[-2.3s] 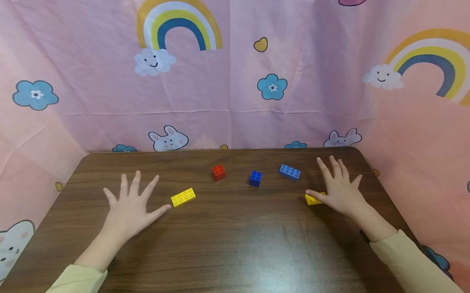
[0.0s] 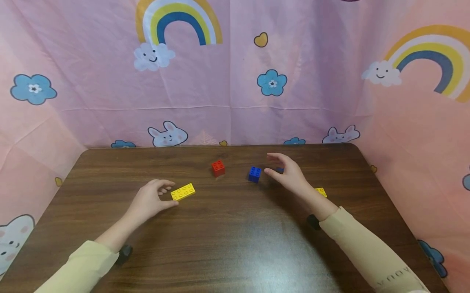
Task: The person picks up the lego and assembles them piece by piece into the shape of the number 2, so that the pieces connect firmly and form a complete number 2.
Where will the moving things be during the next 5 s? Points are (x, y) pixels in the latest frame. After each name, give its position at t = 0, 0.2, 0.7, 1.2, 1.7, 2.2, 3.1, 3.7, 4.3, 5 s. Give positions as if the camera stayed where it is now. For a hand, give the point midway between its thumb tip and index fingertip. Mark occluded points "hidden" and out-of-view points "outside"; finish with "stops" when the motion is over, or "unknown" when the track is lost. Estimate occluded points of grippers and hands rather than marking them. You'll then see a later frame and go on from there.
yellow flat lego plate: (183, 192) (183, 192) (188, 193) (201, 195) (214, 200) (226, 204) (238, 209) stops
dark blue square lego brick: (254, 174) (254, 174) (254, 174) (254, 174) (255, 174) (255, 174) (254, 175) (249, 177) (248, 182) (243, 190)
left hand: (169, 194) (171, 194) (178, 195) (191, 197) (203, 201) (215, 205) (228, 209) stops
right hand: (259, 162) (256, 164) (252, 167) (248, 169) (247, 172) (248, 173) (247, 174) (243, 175) (241, 180) (238, 189)

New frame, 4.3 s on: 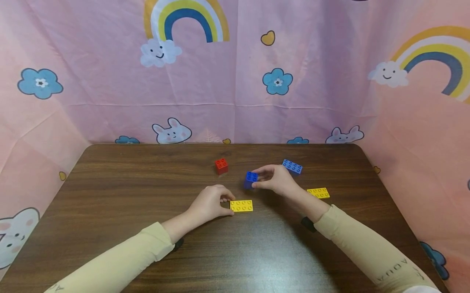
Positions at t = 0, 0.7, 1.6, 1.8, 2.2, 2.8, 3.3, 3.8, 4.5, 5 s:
dark blue square lego brick: (251, 180) (247, 188) (239, 196) (238, 197) (237, 200) stops
right hand: (245, 179) (241, 187) (234, 194) (233, 196) (231, 199) (230, 200) (230, 201) (230, 202) (227, 202) (226, 203)

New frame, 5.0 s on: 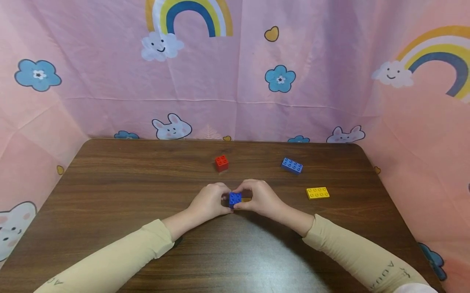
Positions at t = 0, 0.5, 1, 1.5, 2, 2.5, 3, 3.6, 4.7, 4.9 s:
right hand: (226, 200) (226, 200) (226, 199) (226, 199) (227, 199) (227, 198) (229, 197) (241, 180) (272, 157) (276, 156)

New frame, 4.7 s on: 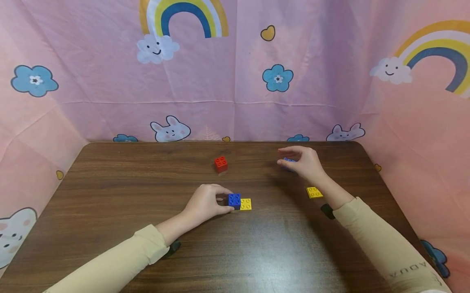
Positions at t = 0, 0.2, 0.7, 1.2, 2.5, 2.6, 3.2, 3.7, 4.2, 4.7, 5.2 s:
light blue long lego brick: (292, 164) (292, 164) (292, 164) (292, 164) (291, 164) (292, 165) (291, 165) (292, 164) (290, 165) (288, 164) (280, 166)
right hand: (271, 157) (275, 156) (284, 155) (287, 157) (283, 163) (283, 163) (283, 163) (283, 163) (282, 163) (279, 163) (271, 165)

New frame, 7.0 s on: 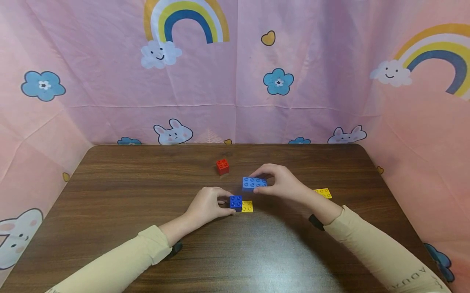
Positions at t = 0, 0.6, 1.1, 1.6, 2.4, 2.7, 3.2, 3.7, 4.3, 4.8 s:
light blue long lego brick: (254, 184) (246, 192) (244, 197) stops
right hand: (244, 184) (236, 192) (232, 197) (231, 198) stops

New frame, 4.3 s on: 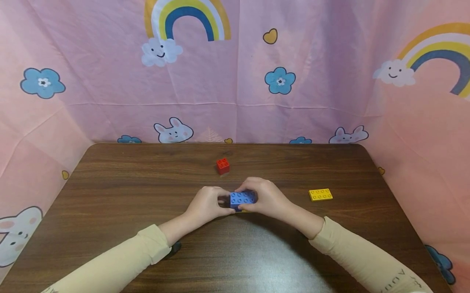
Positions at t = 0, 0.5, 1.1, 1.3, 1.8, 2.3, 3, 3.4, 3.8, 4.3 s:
left hand: (227, 204) (227, 204) (227, 204) (227, 205) (228, 205) (228, 205) (224, 205) (218, 198) (213, 190) (208, 180)
right hand: (229, 201) (231, 200) (234, 200) (235, 200) (238, 201) (240, 200) stops

